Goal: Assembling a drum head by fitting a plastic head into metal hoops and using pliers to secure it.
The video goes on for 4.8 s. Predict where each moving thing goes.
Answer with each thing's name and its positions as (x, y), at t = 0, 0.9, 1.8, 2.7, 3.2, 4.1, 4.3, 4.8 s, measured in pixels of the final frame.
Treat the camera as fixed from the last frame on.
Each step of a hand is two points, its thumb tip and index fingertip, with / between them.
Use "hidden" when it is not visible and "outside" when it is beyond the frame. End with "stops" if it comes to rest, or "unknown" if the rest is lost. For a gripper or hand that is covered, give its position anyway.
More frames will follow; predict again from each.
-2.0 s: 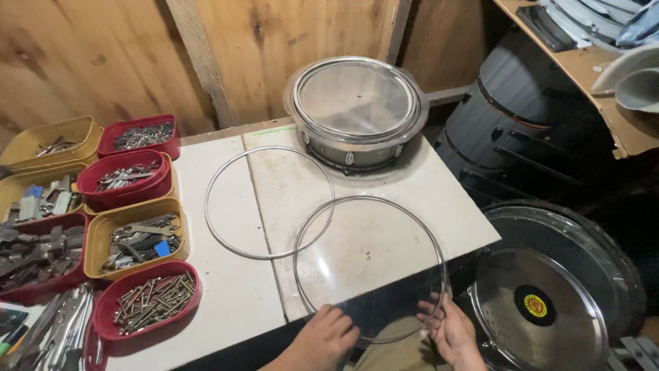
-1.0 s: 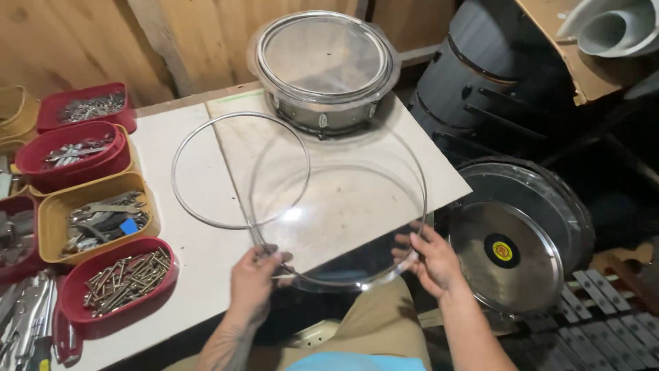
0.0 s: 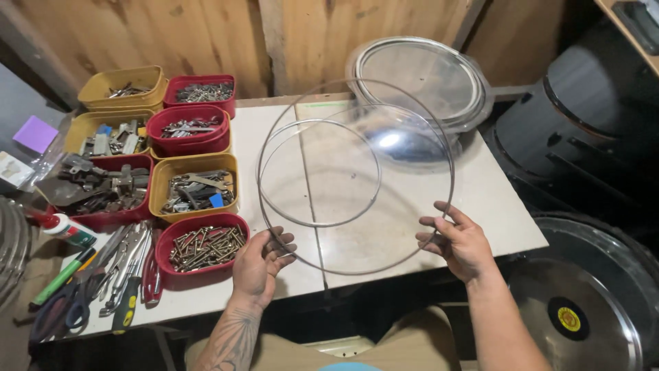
clear plastic drum head with dark wire ring: (356, 176) (368, 218) (407, 187) (411, 184) (368, 131) (325, 183) (322, 172) (318, 177)
silver metal hoop: (319, 173) (319, 173) (319, 173) (319, 173) (319, 173) (319, 173) (320, 174) (350, 214)
left hand: (266, 233)/(280, 231) (279, 195)/(278, 184) (294, 207)/(297, 204) (303, 238)/(308, 234) (298, 222)/(300, 224) (294, 236)/(294, 236) (287, 232)/(287, 231) (286, 235)/(287, 236)
right hand: (437, 219)/(435, 206) (461, 217)/(455, 204) (471, 102)/(468, 93) (408, 67)/(399, 60) outside (349, 271)/(349, 264) (326, 247)/(325, 219) (382, 275)/(378, 271)

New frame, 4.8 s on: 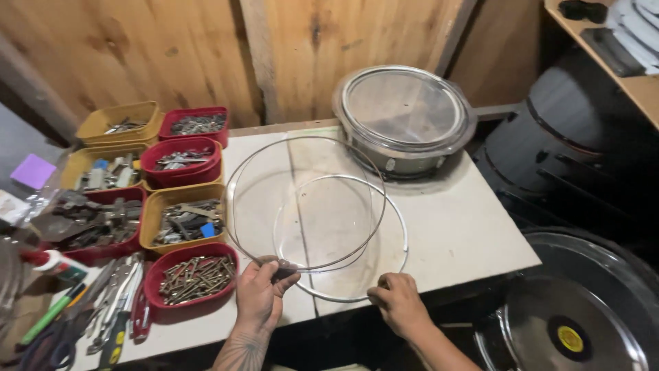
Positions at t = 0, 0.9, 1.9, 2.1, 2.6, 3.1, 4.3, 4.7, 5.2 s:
clear plastic drum head with dark wire ring: (306, 203) (332, 244) (334, 233) (334, 230) (312, 216) (319, 220) (332, 223) stops
silver metal hoop: (341, 238) (342, 235) (342, 228) (341, 232) (329, 230) (329, 227) (331, 224) stops
left hand: (275, 262)/(276, 263) (319, 303)/(321, 306) (324, 283)/(327, 283) (321, 285)/(322, 285) (288, 263)/(287, 261) (308, 270)/(308, 270) (328, 283)/(329, 285) (328, 275)/(328, 277) (333, 275)/(327, 282)
right hand: (375, 299)/(370, 295) (387, 276)/(390, 278) (398, 230)/(403, 234) (396, 235)/(400, 237) (387, 263)/(384, 257) (350, 283)/(354, 275) (389, 243)/(394, 238) (384, 235)/(396, 215) (344, 283)/(344, 274)

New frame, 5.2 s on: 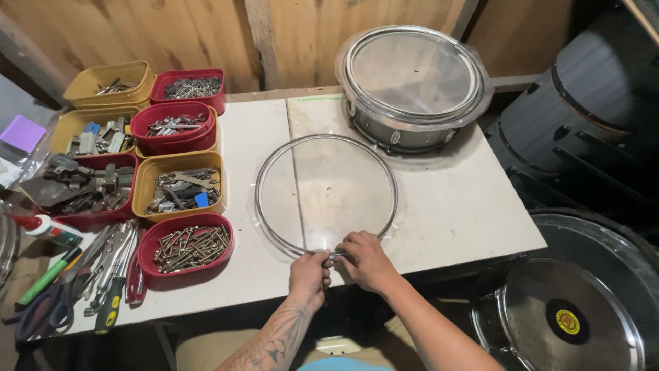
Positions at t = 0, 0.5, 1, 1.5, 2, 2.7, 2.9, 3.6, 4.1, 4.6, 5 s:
left hand: (328, 250)/(321, 257) (311, 265)/(306, 248) (325, 254)/(318, 257) (324, 254)/(317, 258) (320, 251)/(312, 247) (318, 253)/(319, 264) (317, 250)/(321, 265) (322, 251)/(323, 262) (322, 251)/(331, 264) (301, 256)/(299, 271) (334, 278)/(323, 246)
right hand: (338, 259)/(338, 250) (339, 261)/(338, 254) (341, 262)/(341, 259) (338, 264)/(339, 261) (336, 262)/(338, 258) (331, 266)/(329, 259) (347, 262)/(344, 251) (345, 253)/(345, 268) (352, 250)/(347, 267) (357, 249)/(352, 263) (361, 241)/(355, 256)

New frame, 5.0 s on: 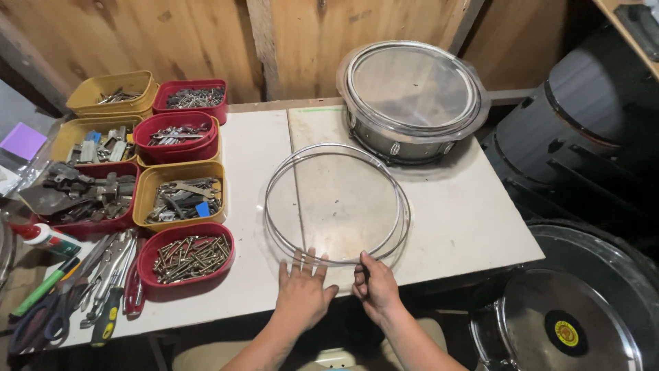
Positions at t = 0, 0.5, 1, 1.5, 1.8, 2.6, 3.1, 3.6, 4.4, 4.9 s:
clear plastic drum head with dark wire ring: (338, 208) (323, 231) (329, 229) (329, 175) (325, 161) (323, 215) (327, 212) (333, 208) (334, 222) (332, 222)
silver metal hoop: (334, 204) (326, 220) (326, 220) (326, 220) (326, 220) (326, 220) (326, 220) (326, 220) (326, 220) (333, 223)
left hand: (337, 289)/(326, 257) (282, 313)/(289, 296) (281, 273)/(280, 272) (275, 240)/(274, 237) (274, 230)/(273, 227) (286, 264)/(289, 272) (293, 256)/(292, 266) (290, 263)/(294, 269) (318, 298)/(319, 301) (332, 288)/(340, 260)
right hand: (364, 252)/(358, 267) (351, 280)/(346, 298) (353, 277)/(352, 301) (356, 250)/(356, 274) (354, 236)/(354, 261) (349, 261)/(352, 279) (352, 256)/(356, 274) (350, 260)/(362, 285) (354, 268)/(350, 283) (349, 271)/(349, 294)

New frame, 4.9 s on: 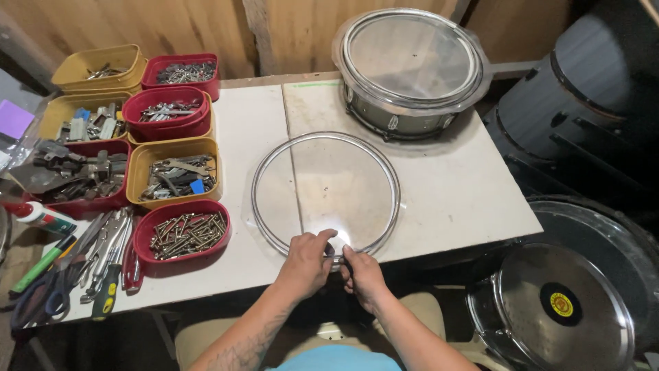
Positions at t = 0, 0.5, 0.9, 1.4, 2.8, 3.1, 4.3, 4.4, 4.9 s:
left hand: (327, 262)/(335, 235) (322, 263)/(331, 242) (317, 263)/(327, 233) (310, 264)/(313, 246) (310, 247)/(307, 239) (314, 275)/(315, 271) (316, 250)/(311, 266) stops
right hand: (345, 245)/(344, 268) (338, 256)/(341, 272) (338, 255)/(341, 266) (338, 254)/(340, 265) (336, 254)/(339, 260) (337, 254)/(340, 262) (329, 270)/(329, 250) (330, 265)/(330, 253) (329, 267)/(332, 257)

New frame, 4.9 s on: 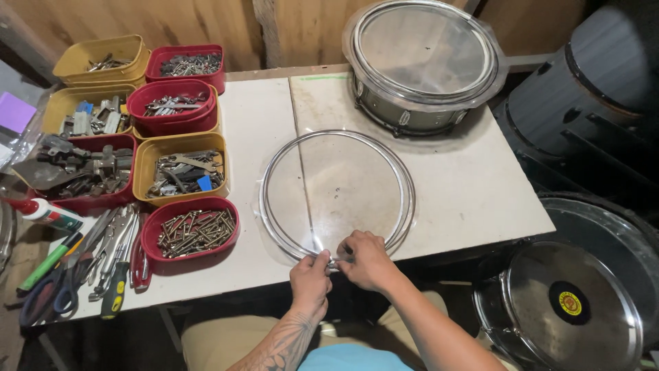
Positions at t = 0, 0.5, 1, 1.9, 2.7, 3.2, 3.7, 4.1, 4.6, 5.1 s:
clear plastic drum head with dark wire ring: (338, 198) (331, 200) (327, 199) (327, 199) (336, 205) (335, 203) (337, 203) (331, 196) (326, 195) (323, 194)
silver metal hoop: (336, 196) (331, 200) (329, 199) (333, 203) (342, 208) (342, 208) (342, 208) (342, 208) (333, 196) (331, 194)
left hand: (325, 250)/(326, 265) (324, 256)/(319, 276) (319, 253)/(315, 269) (321, 253)/(318, 271) (326, 260)/(318, 278) (327, 260)/(324, 279) (327, 262)/(331, 279) (320, 248)/(324, 262) stops
right hand: (339, 265)/(342, 255) (332, 270)/(336, 263) (371, 268)/(372, 269) (351, 261)/(349, 275) (355, 271)/(354, 276) (351, 273)/(349, 276) (352, 262)/(348, 269) (343, 253)/(327, 264) (407, 211)/(408, 206) (402, 195)/(405, 192)

